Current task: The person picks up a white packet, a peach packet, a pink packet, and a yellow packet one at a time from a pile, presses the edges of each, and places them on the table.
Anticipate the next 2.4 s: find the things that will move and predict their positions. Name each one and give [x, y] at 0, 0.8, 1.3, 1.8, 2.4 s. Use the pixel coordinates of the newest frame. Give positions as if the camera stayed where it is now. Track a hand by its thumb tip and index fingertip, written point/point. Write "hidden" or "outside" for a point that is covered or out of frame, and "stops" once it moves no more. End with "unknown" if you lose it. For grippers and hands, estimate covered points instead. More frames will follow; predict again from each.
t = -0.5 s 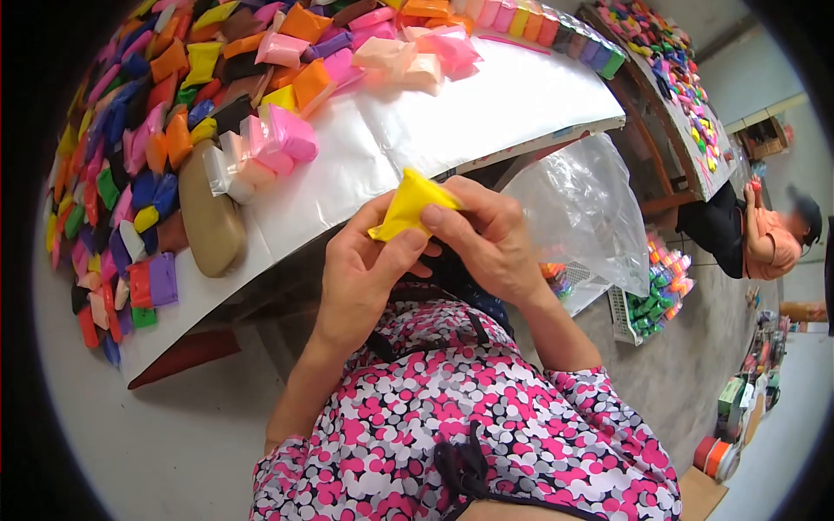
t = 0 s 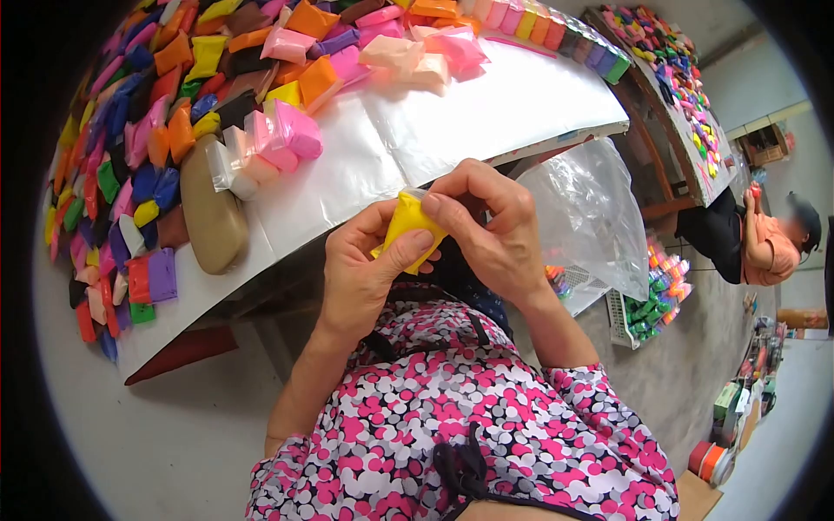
yellow packet: [412, 229] [441, 222] [401, 179] [394, 176] [381, 165]
left hand: [425, 233]/[426, 206] [399, 254]/[397, 221] [376, 201]/[385, 209] [375, 192]/[380, 205] [352, 191]/[361, 194]
right hand: [430, 204]/[433, 200] [447, 159]/[439, 178] [438, 205]/[459, 191] [422, 193]/[433, 188] [447, 164]/[443, 177]

